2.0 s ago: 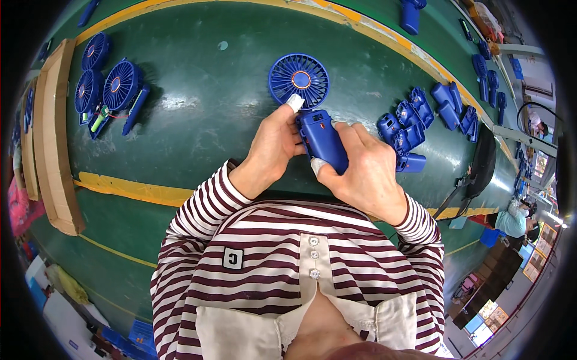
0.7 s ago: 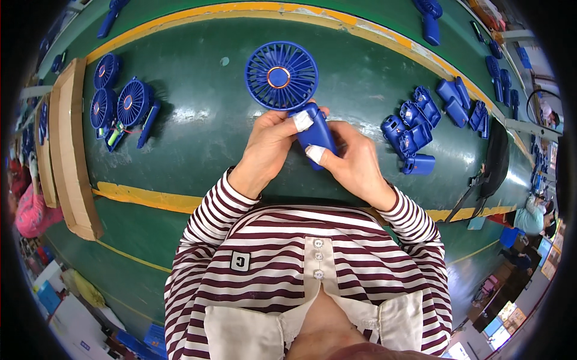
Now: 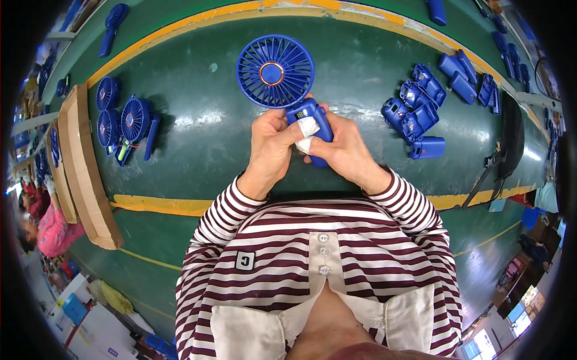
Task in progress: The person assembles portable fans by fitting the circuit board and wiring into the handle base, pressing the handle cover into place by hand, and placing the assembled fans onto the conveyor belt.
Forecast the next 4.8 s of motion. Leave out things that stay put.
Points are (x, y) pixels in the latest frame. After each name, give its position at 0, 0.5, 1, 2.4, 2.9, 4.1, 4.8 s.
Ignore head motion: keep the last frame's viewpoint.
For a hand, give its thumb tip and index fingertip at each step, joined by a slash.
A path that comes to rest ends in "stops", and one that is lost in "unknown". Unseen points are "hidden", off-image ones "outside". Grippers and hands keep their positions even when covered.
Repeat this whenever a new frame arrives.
blue portable fan: (288, 94) outside outside stops
blue fan with wired open handle: (138, 124) (138, 124) (138, 124) (337, 109) (359, 82) (317, 109) (293, 105)
blue handle cover: (312, 130) outside outside stops
left hand: (311, 123)/(312, 100) outside (259, 12)/outside (297, 130)/(305, 98) (279, 110)/(278, 91) (313, 147)/(320, 126) (296, 115)/(304, 122)
right hand: (303, 141)/(301, 128) (301, 143)/(304, 124) (313, 130)/(312, 117) (347, 124)/(365, 83) (384, 90)/(416, 50) (322, 51)/(320, 63) (306, 76)/(312, 51)

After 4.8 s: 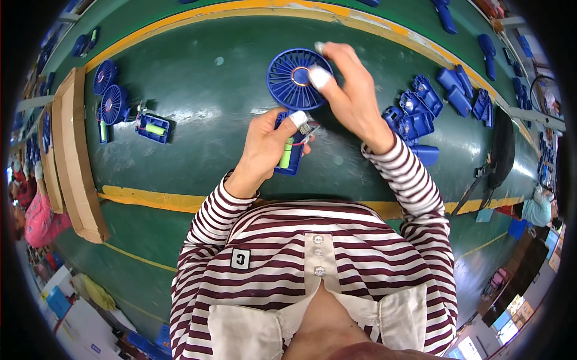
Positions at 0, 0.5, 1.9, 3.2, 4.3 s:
blue fan with wired open handle: (296, 103) (291, 102) (291, 102) (306, 105) (309, 108)
left hand: (299, 114)/(306, 122) (294, 112)/(299, 119) (282, 95)/(307, 97) (292, 106)/(307, 108) (296, 117)/(305, 122)
right hand: (315, 75)/(322, 51) (324, 141)/(317, 129) (324, 111)/(321, 104) (330, 125)/(325, 117) (326, 143)/(323, 132)

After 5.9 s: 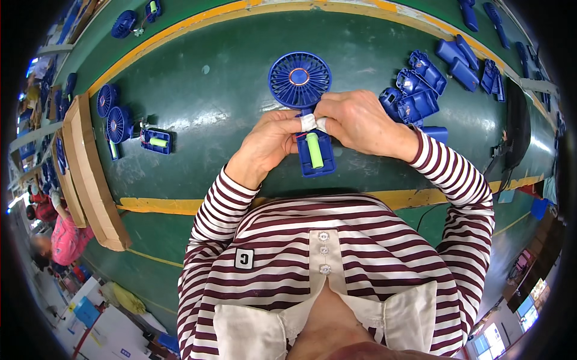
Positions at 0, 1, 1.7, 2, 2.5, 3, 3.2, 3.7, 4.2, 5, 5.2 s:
blue fan with wired open handle: (305, 104) (242, 69) (263, 80) (279, 79) (292, 97) (299, 102) (304, 114) (290, 97) (282, 98) (270, 64) (279, 78)
blue fan with wired open handle: (132, 21) (132, 21) (132, 21) (132, 21) outside (168, 26) (159, 56) (186, 59) stops
left hand: (308, 117)/(316, 116) (264, 71)/(259, 58) (283, 98)/(286, 87) (290, 92)/(294, 88) (299, 111)/(306, 110) (306, 116)/(316, 114) (304, 117)/(313, 112) (299, 114)/(307, 108) (288, 112)/(296, 107) (294, 98)/(299, 82) (287, 101)/(293, 85)
right hand: (326, 121)/(325, 117) (282, 78)/(289, 64) (290, 96)/(286, 83) (312, 90)/(317, 71) (202, 7)/outside (187, 54)/(174, 51) (185, 96)/(161, 87) unknown

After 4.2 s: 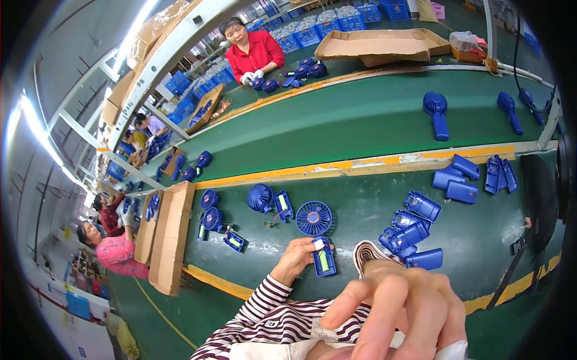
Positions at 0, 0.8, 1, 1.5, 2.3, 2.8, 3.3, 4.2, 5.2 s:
blue fan with wired open handle: (317, 234) (309, 211) (314, 220) (326, 241) (320, 234) (316, 236) (316, 233) (321, 233) (325, 235)
blue fan with wired open handle: (266, 200) (266, 200) (266, 200) (263, 198) (256, 211) stops
blue handle cover: (391, 241) (391, 241) (391, 241) (391, 241) (391, 236) (391, 233) (367, 204) (358, 240) (338, 265)
blue handle cover: (424, 260) (424, 260) (424, 260) (424, 260) (424, 260) (406, 238) (386, 216) (381, 209) (381, 209)
blue handle cover: (408, 221) (408, 221) (408, 221) (408, 221) (408, 221) (408, 221) (380, 185) (368, 208) (368, 208)
blue handle cover: (408, 236) (408, 236) (408, 236) (408, 236) (408, 236) (406, 217) (400, 206) (389, 186) (389, 186)
blue handle cover: (422, 206) (422, 206) (422, 206) (422, 206) (422, 206) (422, 206) (422, 182) (412, 190) (412, 190)
left hand: (319, 243)/(327, 241) (319, 233)/(327, 224) (316, 235)/(324, 226) (330, 245)/(336, 242) (318, 243)/(326, 240) (317, 245)/(325, 242) (318, 244)/(325, 241) (323, 241)/(331, 241) (314, 233)/(333, 240)
right hand: outside/(471, 358) (303, 282)/(282, 251) (250, 244)/(232, 225) (280, 195)/(284, 176) (344, 240)/(345, 216) (396, 249)/(416, 225) (396, 201)/(394, 182) (351, 245)/(354, 227) (332, 275)/(338, 249)

